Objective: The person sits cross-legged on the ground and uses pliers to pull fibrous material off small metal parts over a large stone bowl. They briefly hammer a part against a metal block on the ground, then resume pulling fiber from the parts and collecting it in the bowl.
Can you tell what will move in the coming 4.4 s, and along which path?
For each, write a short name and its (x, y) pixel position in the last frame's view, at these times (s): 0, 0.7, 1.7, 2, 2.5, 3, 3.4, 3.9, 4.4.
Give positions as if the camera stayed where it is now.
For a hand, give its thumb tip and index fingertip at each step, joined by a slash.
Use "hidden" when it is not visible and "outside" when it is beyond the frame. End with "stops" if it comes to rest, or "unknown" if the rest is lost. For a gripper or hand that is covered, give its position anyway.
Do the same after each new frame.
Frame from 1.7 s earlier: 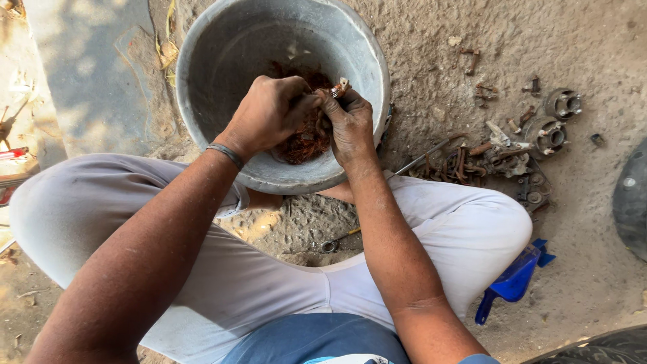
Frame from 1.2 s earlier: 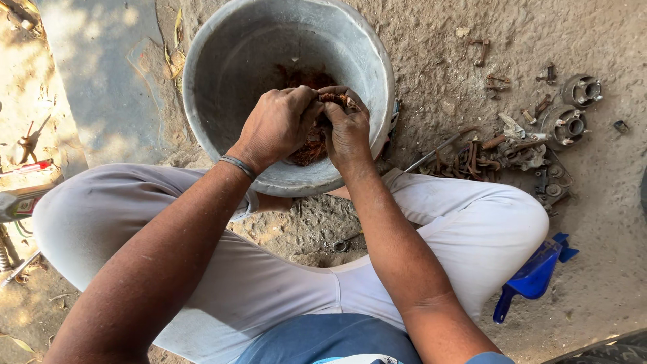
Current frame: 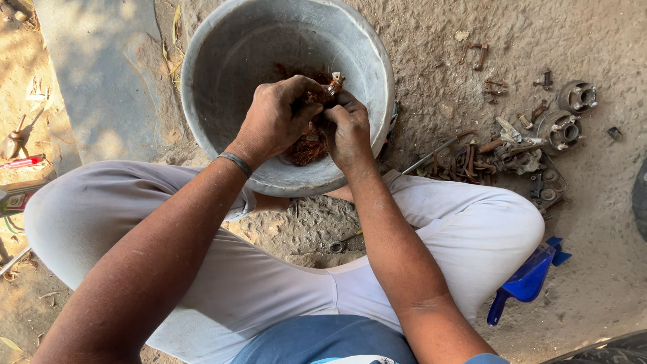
small metal part wound with copper wire: (329, 88) (339, 95) (329, 86) (336, 94) (333, 84) (322, 80) (306, 85) (306, 73) (316, 82)
left hand: (322, 106)/(323, 92) (320, 120)/(321, 101) (317, 101)/(312, 90) (322, 116)/(326, 92) (319, 106)/(313, 91) (317, 98)/(313, 82) (296, 78)/(305, 88) (301, 82)/(302, 86) (317, 108)/(309, 93)
right hand: (329, 106)/(318, 93) (325, 109)/(317, 99) (333, 101)/(322, 91) (336, 101)/(325, 92) (332, 99)/(320, 88) (324, 95)/(317, 86) (311, 103)/(306, 97) (313, 114)/(315, 103) (322, 98)/(323, 91)

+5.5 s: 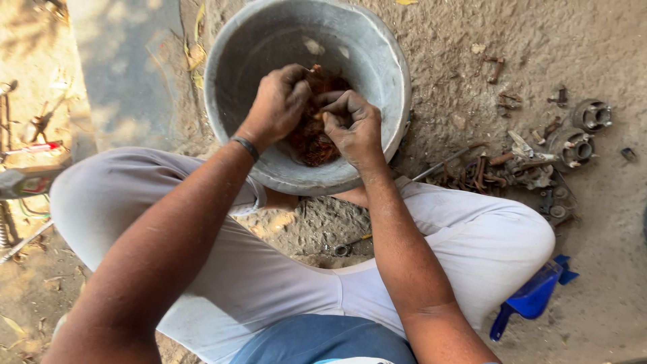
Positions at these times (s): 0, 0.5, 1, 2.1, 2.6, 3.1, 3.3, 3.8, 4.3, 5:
small metal part wound with copper wire: (312, 79) (326, 97) (317, 104) (309, 124) (329, 103) (322, 94) (319, 91) (315, 77) (323, 68) (319, 50)
pliers with pink-red handles: hidden hidden hidden hidden hidden hidden hidden hidden (388, 170) (425, 103)
left hand: (302, 84)/(310, 85) (312, 99)/(321, 102) (312, 85)/(312, 91) (305, 84)/(301, 81) (321, 101)/(320, 94) (312, 99)/(316, 101) (312, 97)/(316, 88) (319, 86)/(322, 84) (329, 72)/(327, 65) (313, 65)/(324, 61)
right hand: (323, 119)/(324, 116) (337, 105)/(340, 83) (322, 114)/(324, 105) (318, 124)/(320, 117) (328, 109)/(332, 99) (333, 112)/(332, 85) (336, 111)/(339, 87) (399, 137)/(411, 139) (373, 102)/(381, 120) (407, 129)/(403, 104)

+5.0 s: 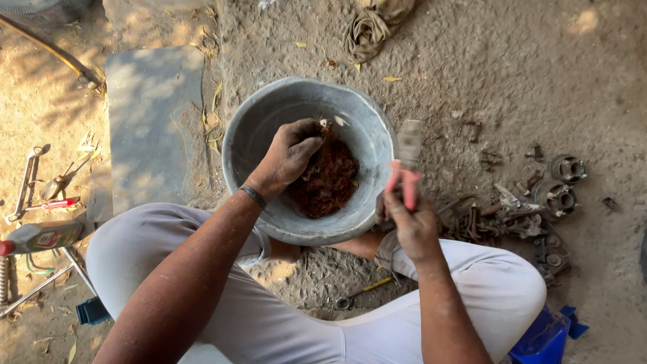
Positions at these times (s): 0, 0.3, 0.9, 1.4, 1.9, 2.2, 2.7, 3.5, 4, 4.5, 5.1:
small metal part wound with copper wire: (322, 128) (327, 134) (330, 137) (332, 137) (322, 129) (323, 132) (314, 136) (334, 134) (325, 135) (325, 143) (340, 136)
pliers with pink-red handles: (406, 168) (367, 172) (357, 180) (341, 197) (355, 172) (356, 172) (343, 176) (345, 191) (359, 176) (355, 181) (354, 194)
left hand: (318, 140)/(326, 136) (321, 143)/(329, 136) (326, 144)/(333, 134) (329, 145)/(339, 145) (315, 140)/(324, 133) (317, 146)/(319, 138) (312, 152)/(314, 142) (323, 142)/(348, 138) (320, 149)/(328, 140) (320, 160)/(324, 145) (333, 148)/(352, 140)
right hand: (394, 188)/(390, 169) (373, 201)/(380, 181) (362, 206)/(368, 210) (352, 220)/(339, 229) (353, 202)/(360, 178) (354, 204)/(356, 177) (347, 206)/(348, 183) (358, 214)/(356, 239) (360, 205)/(365, 183) (355, 210)/(364, 195) (371, 213)/(369, 238)

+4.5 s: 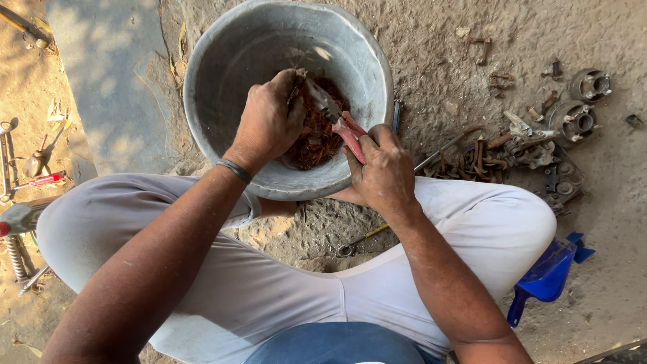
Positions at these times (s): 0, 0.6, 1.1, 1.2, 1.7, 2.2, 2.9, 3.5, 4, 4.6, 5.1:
small metal part wound with copper wire: (299, 78) (308, 63) (302, 72) (304, 74) (301, 80) (285, 73) (298, 73) (300, 77) (303, 70) (300, 70) (300, 83)
pliers with pink-red handles: (342, 121) (337, 137) (326, 127) (329, 128) (332, 127) (324, 127) (351, 108) (344, 124) (332, 136) (322, 128) (330, 126)
left hand: (296, 100)/(299, 81) (301, 81)/(326, 68) (302, 87)/(310, 74) (313, 96)/(314, 76) (295, 94)/(301, 90) (307, 92)/(305, 91) (301, 85)/(309, 91) (294, 105)/(298, 103) (317, 98)/(314, 99) (304, 81)/(296, 75) (264, 46)/(300, 76)
right hand: (344, 155)/(354, 138) (358, 157)/(359, 187) (329, 152)/(329, 168) (333, 154)/(333, 170) (334, 154)/(333, 170) (325, 156)/(323, 165) (361, 150)/(360, 116) (345, 152)/(351, 145) (348, 163)/(340, 179) (335, 149)/(335, 174) (333, 152)/(325, 164)

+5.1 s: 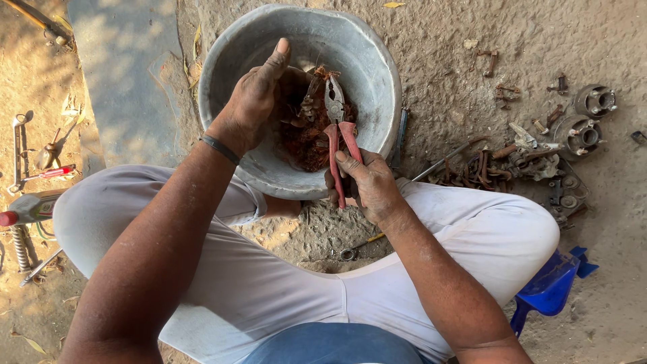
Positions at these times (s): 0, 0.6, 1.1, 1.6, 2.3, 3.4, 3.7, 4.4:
small metal part wound with copper wire: (313, 85) (303, 77) (240, 17) (310, 76) (318, 77) (326, 66) (326, 58) (321, 62)
pliers with pink-red handles: (340, 128) (326, 135) (288, 170) (323, 137) (335, 135) (346, 126) stops
left hand: (281, 47)/(313, 78) (298, 76)/(288, 82) (233, 20)/(243, 35) (307, 81)/(301, 74) (308, 81)/(306, 78) (311, 82)/(314, 74) (311, 85)/(318, 71) (320, 87)/(314, 82)
right hand: (341, 154)/(333, 165) (324, 161)/(321, 172) (295, 201)/(289, 207) (326, 179)/(314, 160) (335, 163)/(332, 170) (341, 170)/(345, 158) (339, 167)/(344, 156) (344, 156)/(347, 153)

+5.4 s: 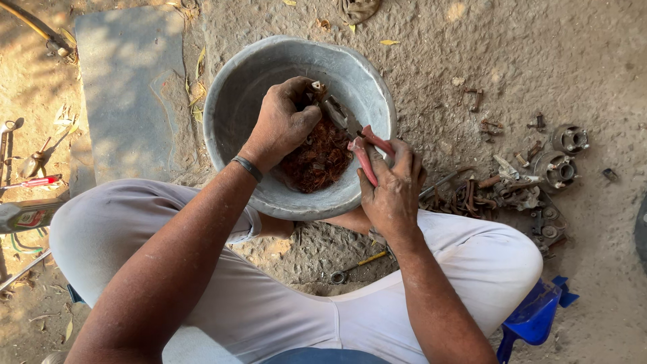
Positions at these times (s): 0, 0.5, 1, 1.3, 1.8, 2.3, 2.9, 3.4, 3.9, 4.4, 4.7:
small metal part wound with copper wire: (315, 90) (320, 97) (324, 100) (326, 91) (320, 89) (323, 100) (320, 99) (317, 100) (327, 107) (315, 103) (277, 71)
pliers with pink-red handles: (360, 139) (352, 146) (350, 150) (345, 155) (339, 157) (335, 158) (336, 155) (335, 159) (357, 148) (352, 146) (336, 160)
left hand: (312, 110)/(320, 96) (312, 111)/(320, 95) (314, 113)/(323, 96) (317, 104)/(330, 97) (322, 107)/(339, 94) (318, 115)/(328, 98) (308, 106)/(311, 95) (309, 107)/(310, 95) (317, 116)/(322, 104) (302, 110)/(303, 108) (271, 73)/(272, 83)
right hand: (356, 177)/(362, 147) (350, 180)/(357, 151) (353, 179)/(362, 172) (351, 183)/(345, 187) (352, 176)/(342, 193) (340, 182)/(332, 186) (345, 186)/(332, 182) (344, 192)/(334, 183) (354, 184)/(358, 155) (348, 183)/(359, 161) (339, 196)/(346, 169)

